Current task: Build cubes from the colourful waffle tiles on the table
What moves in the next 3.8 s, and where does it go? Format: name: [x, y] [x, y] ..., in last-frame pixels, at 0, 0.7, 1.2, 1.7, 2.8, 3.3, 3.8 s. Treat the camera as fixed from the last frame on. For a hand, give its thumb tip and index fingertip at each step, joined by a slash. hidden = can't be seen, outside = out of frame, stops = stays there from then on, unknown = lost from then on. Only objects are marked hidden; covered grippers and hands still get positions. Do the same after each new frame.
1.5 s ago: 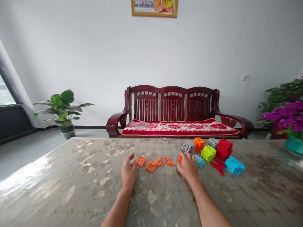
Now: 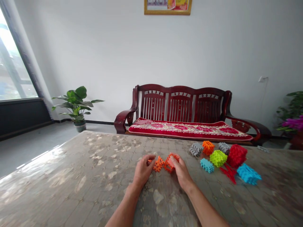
orange waffle tile: [150, 162] [152, 156] stops
small light blue waffle tile assembly: [207, 165] [207, 165] [207, 165] hidden [177, 155] [160, 160] [164, 158]
left hand: [154, 161]/[155, 158] [152, 158]/[152, 157] [147, 159]/[149, 154] [143, 159]/[145, 155] [151, 157]/[152, 155] [162, 166]/[159, 154] [148, 158]/[150, 154]
right hand: [172, 156]/[170, 155] [172, 157]/[168, 157] [174, 161]/[172, 153] [196, 162]/[195, 152] [176, 157]/[177, 152] [162, 161]/[163, 154] [164, 161]/[166, 152]

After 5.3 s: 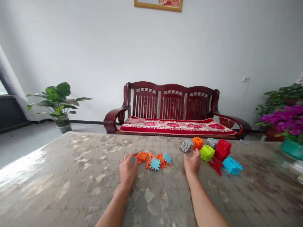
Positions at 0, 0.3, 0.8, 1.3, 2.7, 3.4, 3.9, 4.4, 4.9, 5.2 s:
grey waffle tile cube: [187, 146] [187, 146] [187, 145] [187, 146] [153, 156] [160, 155] [160, 153] [160, 157] [150, 178] [150, 178]
left hand: [135, 159]/[138, 154] [135, 159]/[139, 154] [135, 159]/[140, 155] [135, 160]/[140, 155] [145, 159]/[145, 152] [131, 156]/[131, 149] [126, 157]/[129, 151] [135, 161]/[141, 152] [137, 158]/[143, 151] [136, 160]/[137, 152]
right hand: [186, 154]/[195, 148] [184, 151]/[195, 146] [182, 150]/[191, 148] [184, 150]/[190, 149] [165, 157]/[164, 147] [164, 158]/[163, 147] [165, 153]/[168, 144] [167, 152]/[170, 144] [160, 155]/[159, 148] [162, 155]/[158, 153]

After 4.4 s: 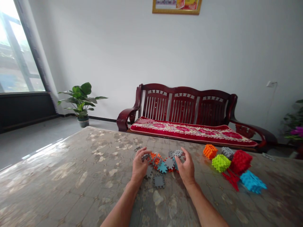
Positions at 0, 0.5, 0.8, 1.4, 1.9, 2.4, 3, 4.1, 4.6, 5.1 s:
grey waffle tile cube: [170, 161] [159, 181] stops
lime green waffle tile cube: [221, 163] [221, 163] [221, 163] [221, 163] [220, 162] [218, 160] [212, 160] [162, 164] [163, 161] [164, 162]
left hand: [144, 161]/[151, 153] [147, 158]/[153, 152] [146, 160]/[147, 153] [143, 157]/[143, 150] [143, 158]/[145, 151] [144, 158]/[147, 153] [144, 158]/[147, 154] [161, 168]/[162, 156] [148, 154]/[148, 150] [140, 151]/[139, 150]
right hand: [177, 156]/[181, 148] [169, 158]/[169, 151] [171, 159]/[168, 156] [201, 158]/[204, 150] [214, 161]/[230, 156] [214, 162]/[223, 155] [212, 164]/[216, 156] [174, 167]/[164, 156] [184, 160]/[180, 155] [184, 158]/[181, 155]

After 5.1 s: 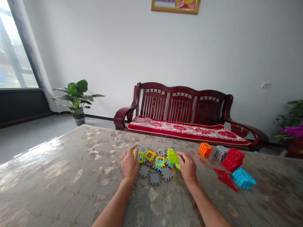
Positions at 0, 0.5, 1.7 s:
left hand: [136, 149]/[136, 148] [133, 152]/[132, 146] [142, 153]/[143, 146]
right hand: [179, 155]/[176, 153] [182, 157]/[180, 153] [184, 161]/[181, 152]

